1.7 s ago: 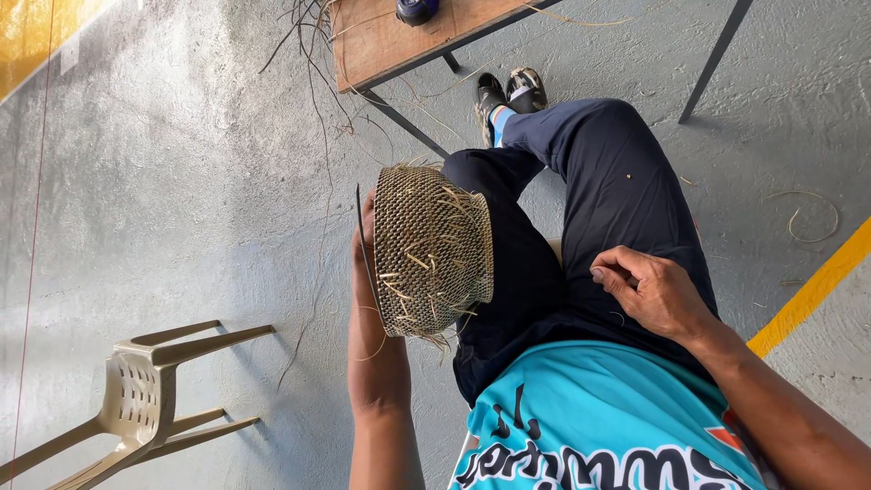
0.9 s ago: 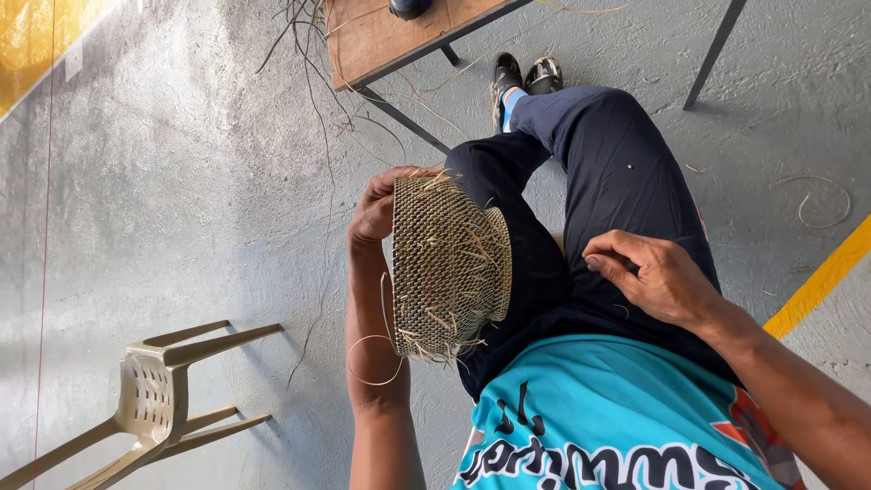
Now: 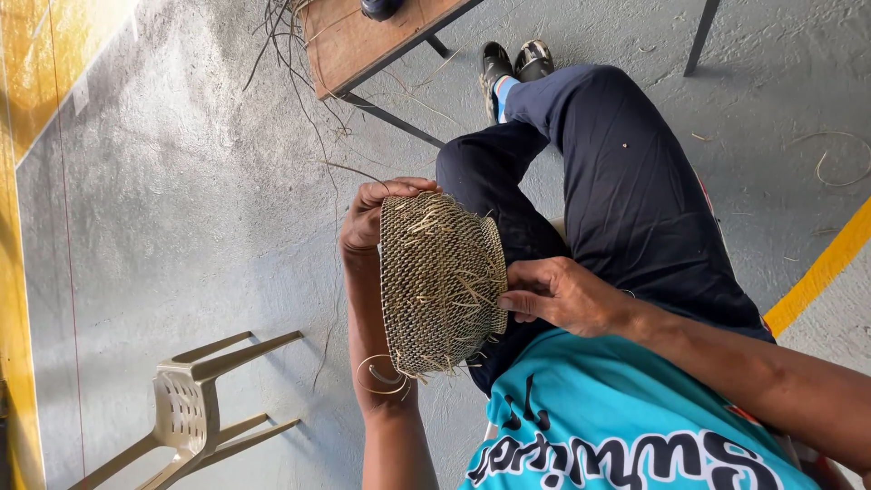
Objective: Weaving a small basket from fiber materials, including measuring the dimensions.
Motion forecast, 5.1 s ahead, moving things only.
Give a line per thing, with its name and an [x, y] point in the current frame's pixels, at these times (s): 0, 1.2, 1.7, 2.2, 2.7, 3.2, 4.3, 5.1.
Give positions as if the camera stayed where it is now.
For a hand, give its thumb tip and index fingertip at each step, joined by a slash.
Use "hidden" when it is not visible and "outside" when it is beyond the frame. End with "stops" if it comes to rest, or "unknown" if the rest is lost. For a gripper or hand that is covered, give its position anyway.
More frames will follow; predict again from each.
woven fiber basket: [440, 282] [442, 283] [442, 266] [454, 258] [448, 233] [432, 230] [423, 251] [427, 261]
blue-handled awl: hidden hidden hidden hidden [435, 212] [411, 230] hidden hidden
left hand: [403, 204]/[413, 192] [395, 208]/[411, 168] [409, 192]/[415, 156] [401, 191]/[398, 145] [376, 299]/[409, 285] [399, 303]/[413, 294] [360, 269]/[376, 274] [370, 280]/[387, 278]
right hand: [502, 302]/[500, 308] [504, 313]/[496, 314] [504, 289]/[502, 297] [514, 275]/[508, 281] [540, 243]/[529, 248] [533, 219]/[525, 225] [385, 182]/[382, 188] [415, 185]/[413, 193]

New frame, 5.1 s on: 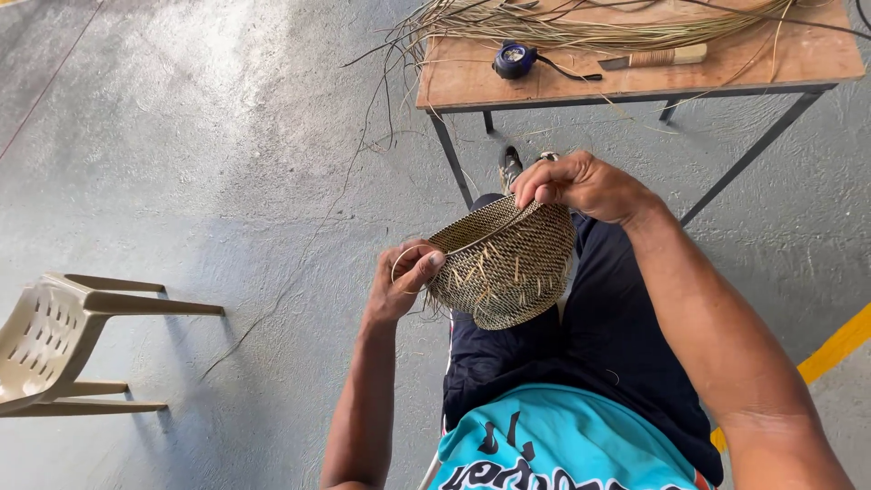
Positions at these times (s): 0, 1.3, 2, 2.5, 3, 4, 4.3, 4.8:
woven fiber basket: [502, 261] [486, 255] [488, 256] [492, 255] [493, 252] [485, 250] [485, 249] [476, 257]
wooden-handled knife: [656, 57] [656, 57] [656, 57] [656, 57] [656, 57] [656, 57] [644, 41] [668, 25]
left hand: [440, 256]/[443, 265] [438, 237]/[443, 251] [436, 237]/[447, 245] [440, 238]/[447, 249] [441, 243]/[447, 253] [427, 250]/[435, 260] [428, 253]/[438, 261] [440, 277]/[440, 280]
right hand: [537, 195]/[527, 201] [516, 200]/[481, 210] [517, 202]/[486, 207] [520, 203]/[493, 206] [535, 195]/[513, 191] [633, 54]/[624, 49] [644, 50]/[640, 42] [652, 51]/[664, 47]

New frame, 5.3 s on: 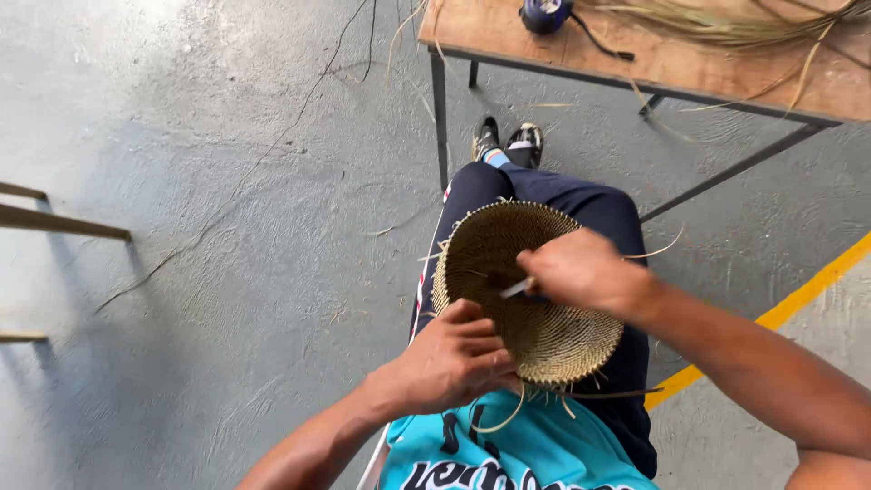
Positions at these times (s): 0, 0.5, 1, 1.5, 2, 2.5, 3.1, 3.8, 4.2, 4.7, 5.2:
woven fiber basket: [527, 293] [508, 306] [517, 315] [534, 308] [533, 318] [534, 315] [528, 310] [528, 310] [528, 310] [539, 290] [548, 300]
blue and black tape measure: [544, 12] [544, 12] [544, 12] [544, 12] [544, 12] [544, 12] [538, 27] [590, 278] [784, 426] outside [850, 448]
wooden-handled knife: [533, 282] [516, 266] [659, 45] [648, 39] [671, 37] [622, 41] [617, 119] [607, 277] [835, 393] outside [836, 381]
left hand: [516, 392]/[503, 372] [499, 408]/[485, 390] [510, 420]/[493, 400] [558, 414]/[538, 396] [555, 428]/[538, 411] [561, 438]/[550, 399] [449, 310]/[429, 278] [573, 259]/[540, 243] [553, 245]/[537, 246] [520, 279]/[498, 228] [565, 310]/[541, 253]
right hand: [548, 284]/[540, 271] [532, 291]/[519, 267] [651, 66]/[668, 46] [632, 45]/[637, 37] [650, 52]/[667, 26] [612, 57]/[626, 45] [525, 51]/outside [596, 326]/[568, 226] [801, 458]/[729, 376] outside/[817, 426] [834, 417]/[788, 424]

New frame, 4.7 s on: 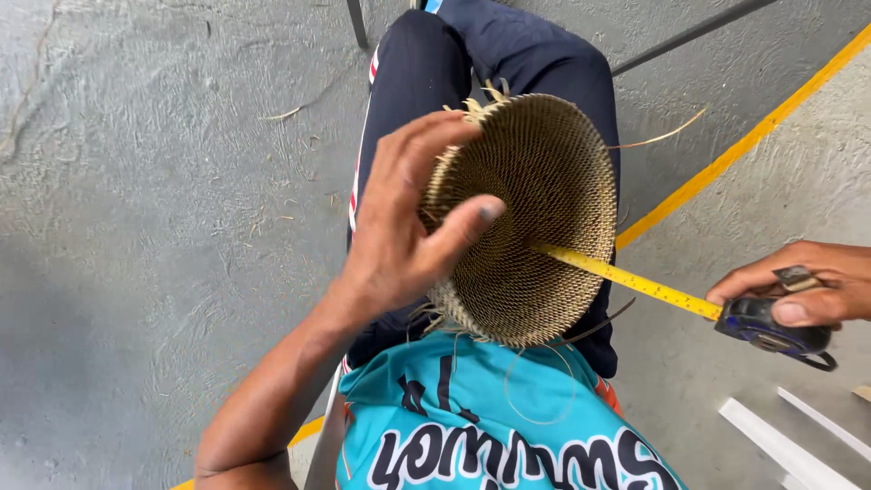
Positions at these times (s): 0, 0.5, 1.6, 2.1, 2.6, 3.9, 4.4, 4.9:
woven fiber basket: [520, 220] [532, 233] [538, 229] stops
blue and black tape measure: [773, 325] [749, 323] [728, 321] [726, 322] [724, 324] stops
wooden-handled knife: [799, 280] [767, 275] [745, 276] [744, 277] [742, 280] stops
left hand: [495, 207]/[462, 134] [558, 247]/[530, 172] [575, 263]/[558, 174] [576, 264]/[558, 177] [580, 266]/[566, 180] [583, 266]/[561, 187] [583, 266]/[562, 188] [580, 260]/[563, 175]
right hand: [779, 321]/[725, 306] [754, 305]/[703, 308] [741, 300]/[686, 308] [741, 302]/[686, 310] [740, 304]/[684, 310] stops

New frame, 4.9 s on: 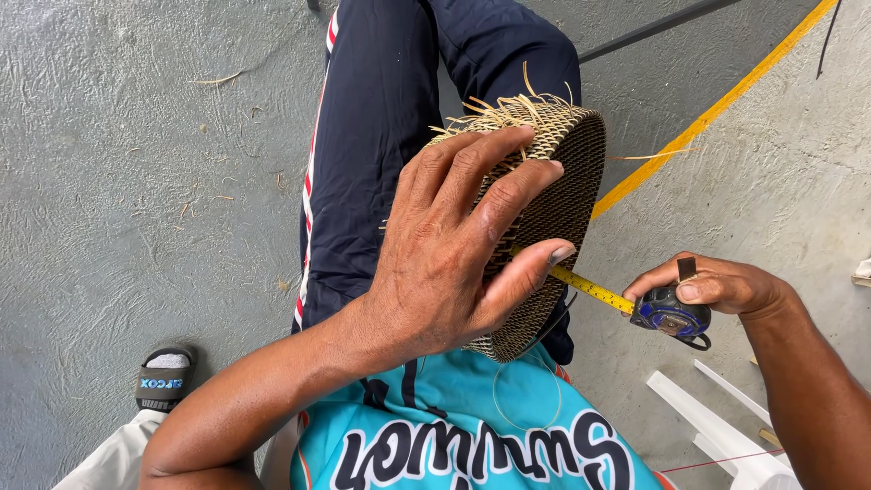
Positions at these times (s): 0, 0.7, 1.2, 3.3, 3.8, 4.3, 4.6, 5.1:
woven fiber basket: [520, 227] [517, 226] [514, 224] [479, 175] [467, 185] [458, 174] [457, 183] [459, 176]
blue and black tape measure: [672, 314] [668, 312] [667, 311] hidden outside stops
wooden-handled knife: [687, 271] [685, 270] [683, 270] hidden hidden hidden outside outside
left hand: [562, 254]/[549, 166] [553, 235]/[541, 158] [536, 218]/[527, 147] [399, 125]/[398, 82] [381, 128]/[377, 88] [364, 128]/[352, 88] stops

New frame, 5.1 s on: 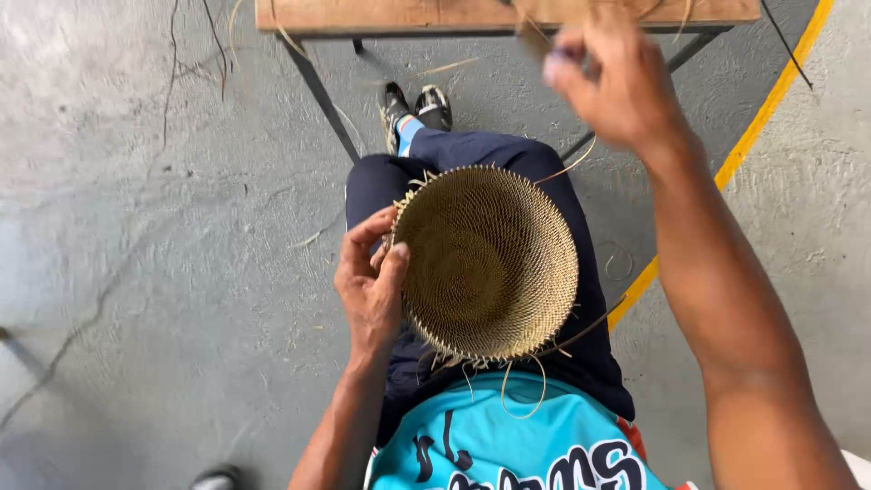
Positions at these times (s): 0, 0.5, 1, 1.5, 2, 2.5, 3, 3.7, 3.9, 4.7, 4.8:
woven fiber basket: [483, 263] [447, 201] [532, 188] [520, 309] [525, 297] [517, 300] [512, 289] [522, 298] [517, 290] [525, 300] [524, 300]
blue-handled awl: [547, 48] [480, 231] [494, 203] [523, 347] [517, 312] [506, 315] [505, 306] [517, 314] stops
left hand: [402, 246]/[389, 221] [352, 222]/[330, 202] [497, 292]/[450, 256] [545, 240]/[546, 206] [526, 210]/[517, 199] [518, 222]/[491, 218] [513, 199]/[504, 188] [528, 205]/[510, 193] [518, 201]/[495, 193] [507, 220]/[510, 201] [504, 223]/[510, 203]
right hand: [549, 77]/[562, 60] [593, 285]/[582, 269] [580, 244]/[586, 204] [567, 271]/[543, 203] [562, 217]/[574, 209] [558, 208]/[569, 206] [543, 217]/[556, 208] [532, 267]/[539, 264] [534, 339]/[535, 342] [560, 185]/[563, 178] [557, 189]/[560, 182]

